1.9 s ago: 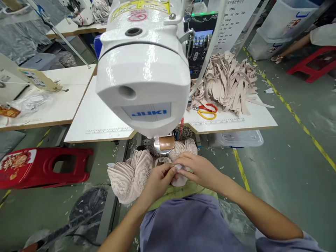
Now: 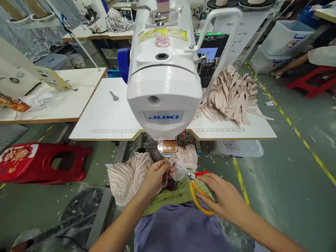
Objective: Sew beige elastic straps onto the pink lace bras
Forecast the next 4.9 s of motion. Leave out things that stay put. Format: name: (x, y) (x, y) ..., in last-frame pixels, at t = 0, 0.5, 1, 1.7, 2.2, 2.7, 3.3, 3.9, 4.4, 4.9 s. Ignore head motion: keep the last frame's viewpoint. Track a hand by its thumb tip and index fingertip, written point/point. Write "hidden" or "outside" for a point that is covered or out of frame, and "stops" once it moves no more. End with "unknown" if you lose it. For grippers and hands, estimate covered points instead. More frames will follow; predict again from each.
red and yellow handled scissors: (197, 185) (190, 179) (193, 186) (192, 182) hidden hidden (210, 117) stops
pink lace bra: (182, 162) (180, 161) (177, 164) (177, 163) (178, 163) (184, 166) (163, 157) (163, 160) (163, 159) (160, 159)
left hand: (174, 162)/(171, 168) (174, 165)/(173, 172) (168, 162)/(164, 172) (167, 162)/(166, 172) (173, 168)/(174, 176) (182, 182)/(184, 171) (174, 173)/(172, 152) (173, 169)/(169, 152) (172, 167)/(170, 148) (167, 168)/(165, 152)
right hand: (201, 193)/(194, 180) (194, 186)/(188, 175) (199, 196)/(191, 181) (197, 186)/(191, 176) (200, 143)/(196, 135) (194, 155)/(193, 161) (176, 143)/(176, 138) unknown

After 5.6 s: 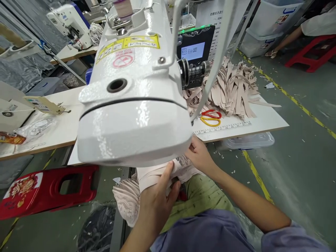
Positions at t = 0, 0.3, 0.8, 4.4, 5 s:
pink lace bra: (164, 172) (164, 171) (169, 172) (206, 186) (197, 182)
beige elastic strap: hidden hidden hidden (189, 112) (213, 135)
left hand: (174, 181)/(170, 162) (174, 182)/(159, 160) (184, 193)/(167, 172) (193, 183)/(189, 189) (181, 184)/(185, 181)
right hand: (179, 144)/(177, 143) (179, 148)/(177, 145) (177, 167)/(178, 163) (187, 120)/(185, 119) (211, 142)/(201, 140)

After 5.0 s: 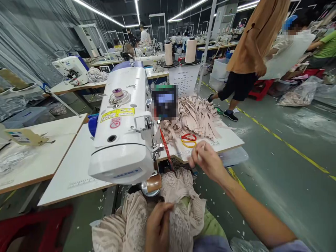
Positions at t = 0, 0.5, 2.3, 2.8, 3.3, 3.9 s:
pink lace bra: (181, 204) (179, 212) (161, 208) (163, 216) (166, 203) (160, 203)
beige elastic strap: (188, 155) (189, 232) hidden hidden hidden hidden
left hand: (166, 209)/(171, 206) (177, 208)/(176, 227) (156, 193)/(163, 186) (155, 194)/(159, 185) (150, 196)/(157, 189) (143, 195)/(149, 190)
right hand: (186, 162)/(180, 161) (182, 213)/(175, 194) unknown

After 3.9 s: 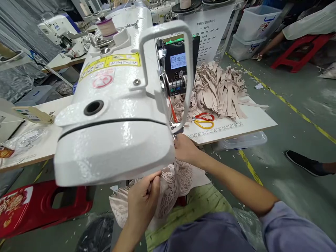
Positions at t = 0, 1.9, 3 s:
left hand: (154, 177)/(160, 172) (155, 176)/(159, 168) (151, 172)/(151, 168)

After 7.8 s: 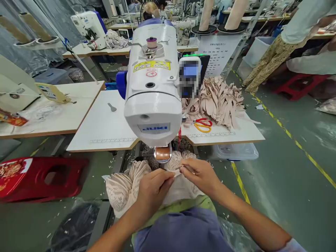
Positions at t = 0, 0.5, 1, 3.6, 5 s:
pink lace bra: (178, 181) (179, 177) (178, 179) (175, 168) (175, 179)
beige elastic strap: (177, 174) (180, 172) (174, 162) hidden (162, 166)
left hand: (171, 176)/(175, 177) (172, 172)/(175, 174) (166, 164)/(166, 168) (157, 161)/(162, 157) (156, 169)/(159, 176)
right hand: (181, 169)/(180, 173) (178, 174)/(176, 180) (172, 160)/(171, 165) (171, 149)/(164, 144) (160, 176)/(159, 176)

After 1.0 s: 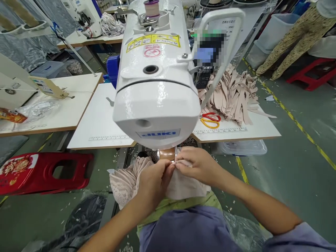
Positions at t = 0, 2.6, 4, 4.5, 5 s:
pink lace bra: (184, 182) (181, 169) (179, 178) (181, 177) (184, 175)
beige elastic strap: (180, 162) hidden (166, 165) (164, 165) (174, 171)
left hand: (171, 165)/(170, 168) (160, 161)/(166, 157) (159, 168)/(163, 174) (163, 170)/(169, 172) (167, 166)/(167, 174)
right hand: (177, 161)/(176, 166) (175, 148)/(168, 143) (164, 175)/(163, 174) (168, 168)/(165, 165) (196, 142)/(189, 138)

